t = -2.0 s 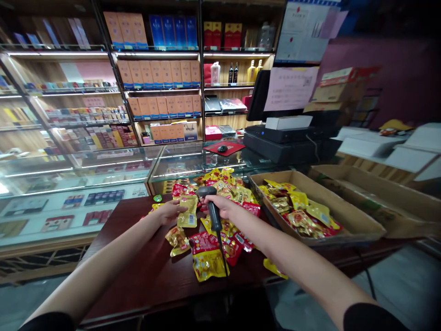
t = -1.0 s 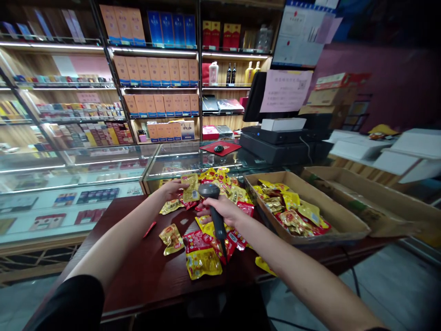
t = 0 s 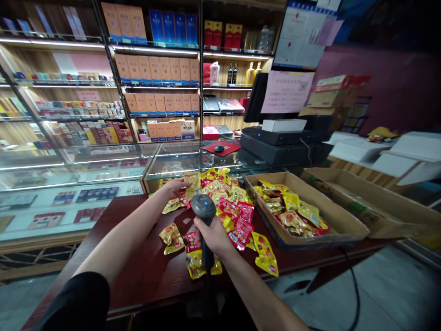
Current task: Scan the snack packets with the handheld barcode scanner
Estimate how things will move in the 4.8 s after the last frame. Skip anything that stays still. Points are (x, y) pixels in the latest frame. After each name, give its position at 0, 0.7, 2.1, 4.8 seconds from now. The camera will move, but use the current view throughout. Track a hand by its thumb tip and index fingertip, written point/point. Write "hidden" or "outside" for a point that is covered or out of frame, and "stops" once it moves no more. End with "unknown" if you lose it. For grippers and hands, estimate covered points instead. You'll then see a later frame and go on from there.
handheld barcode scanner: (205, 222) (206, 223) (311, 193) hidden
gold snack packet: (192, 184) (194, 186) (278, 191) (282, 206)
left hand: (195, 183)/(191, 182) (196, 182)/(190, 183) (277, 181)/(275, 182) (196, 189)/(195, 191)
right hand: (194, 218)/(197, 226) (194, 218)/(198, 222) (301, 184)/(299, 182) unknown

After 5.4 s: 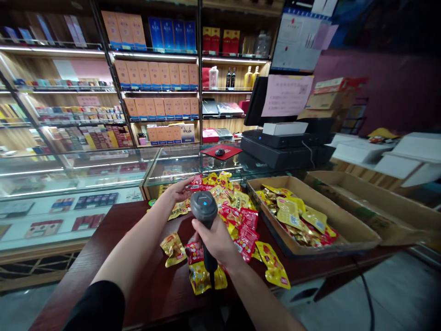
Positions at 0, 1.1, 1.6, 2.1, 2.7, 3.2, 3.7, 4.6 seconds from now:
handheld barcode scanner: (205, 222) (205, 223) (231, 211) (324, 186) (265, 204) (230, 243) (224, 226) (210, 230)
red snack packet: (196, 183) (196, 185) (211, 200) (284, 184) (288, 188) (292, 191) stops
yellow snack packet: (205, 278) (205, 278) (205, 278) (205, 278) (205, 278) (212, 276) (199, 213) (201, 190)
left hand: (194, 178)/(197, 183) (194, 181)/(195, 184) (213, 194)/(213, 195) (293, 175)/(290, 177) (231, 205)/(229, 200) (208, 285)/(209, 262) (199, 214)/(198, 218) (202, 192)/(201, 191)
right hand: (192, 221)/(196, 226) (193, 221)/(194, 226) (226, 203)/(226, 199) (315, 180)/(314, 180) (258, 202)/(252, 195) (221, 240)/(219, 232) (216, 223)/(213, 215) (200, 227)/(203, 233)

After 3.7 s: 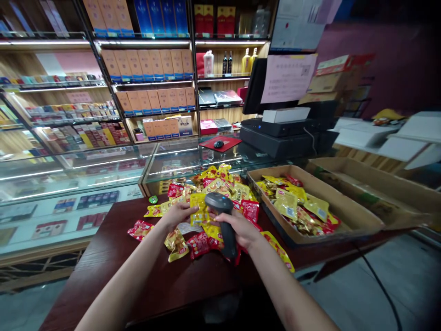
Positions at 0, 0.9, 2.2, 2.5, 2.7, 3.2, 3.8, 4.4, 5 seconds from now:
handheld barcode scanner: (224, 220) (211, 225) (226, 199) (229, 194) (247, 198) (311, 175) (246, 190) (193, 208) (207, 195)
yellow snack packet: (199, 208) (201, 184) (201, 194) (205, 195) (219, 190) (272, 182) (266, 185) stops
long gold snack packet: (172, 204) (172, 204) (172, 204) (172, 204) (172, 204) (172, 204) (172, 204) (178, 202) (189, 192)
left hand: (199, 209)/(198, 213) (201, 187)/(200, 186) (198, 195)/(198, 195) (200, 196)/(201, 194) (211, 191)/(214, 187) (265, 170)/(267, 170) (206, 180)/(209, 179) (179, 212)/(179, 201) (193, 192)/(194, 191)
right hand: (216, 217)/(213, 210) (200, 222)/(203, 228) (220, 197)/(213, 191) (225, 190)/(217, 187) (243, 189)/(236, 185) (307, 169)/(298, 166) (243, 184)/(234, 181) (188, 203)/(187, 202) (202, 191)/(199, 188)

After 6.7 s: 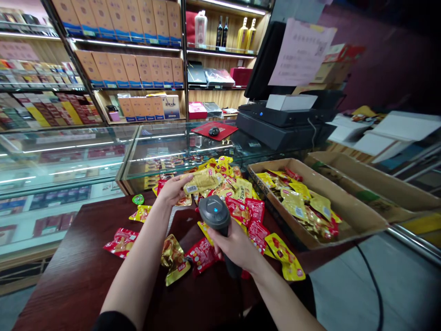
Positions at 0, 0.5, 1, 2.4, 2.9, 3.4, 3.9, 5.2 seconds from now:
handheld barcode scanner: (219, 226) (220, 230) (220, 231) (295, 193) (369, 179) (270, 191) (196, 209) (229, 209)
long gold snack packet: (203, 182) (212, 186) (212, 186) (244, 181) (301, 191) stops
small gold foil snack packet: hidden hidden hidden (184, 192) (184, 192) (182, 194) (181, 197) (205, 204)
left hand: (194, 176)/(194, 177) (203, 182)/(202, 179) (203, 183)/(198, 181) (241, 175)/(238, 172) (301, 161)/(293, 157) (221, 173)/(219, 167) (182, 188)/(180, 180) (206, 199)/(206, 195)
right hand: (208, 231)/(211, 237) (208, 232)/(214, 245) (207, 233)/(212, 244) (286, 185)/(282, 177) (360, 169)/(354, 166) (262, 179)/(256, 174) (188, 198)/(188, 197) (220, 206)/(218, 198)

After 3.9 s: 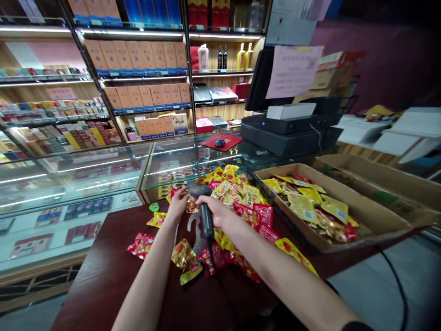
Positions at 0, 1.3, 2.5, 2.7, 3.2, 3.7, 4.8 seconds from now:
handheld barcode scanner: (205, 212) (235, 211) (226, 234) (227, 236) (229, 237) (239, 215) (339, 182)
small gold foil snack packet: (192, 204) (214, 209) (202, 191) (203, 191) (204, 195) (208, 196) hidden
left hand: (192, 195)/(190, 188) (213, 202)/(214, 200) (202, 192)/(202, 189) (203, 193)/(203, 191) (204, 193)/(204, 190) (209, 194)/(207, 193) (295, 174)/(281, 170)
right hand: (198, 203)/(197, 202) (226, 208)/(224, 202) (212, 232)/(217, 245) (212, 234)/(215, 245) (214, 235)/(217, 245) (229, 214)/(227, 207) (328, 174)/(323, 170)

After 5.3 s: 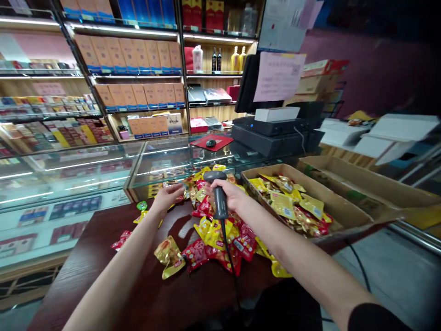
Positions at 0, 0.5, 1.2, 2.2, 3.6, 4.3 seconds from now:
handheld barcode scanner: (218, 193) (201, 199) (206, 201) (201, 240) (210, 206) (289, 184)
small gold foil snack packet: hidden (190, 196) (187, 194) (186, 197) (189, 200) (267, 181)
left hand: (187, 189)/(186, 186) (192, 196)/(191, 193) (186, 190)/(181, 186) (186, 195)/(185, 194) (188, 197)/(186, 197) (267, 175)/(253, 175)
right hand: (212, 187)/(210, 185) (194, 194)/(194, 194) (200, 197)/(196, 195) (187, 239)/(191, 242) (204, 201)/(200, 196) (282, 177)/(276, 173)

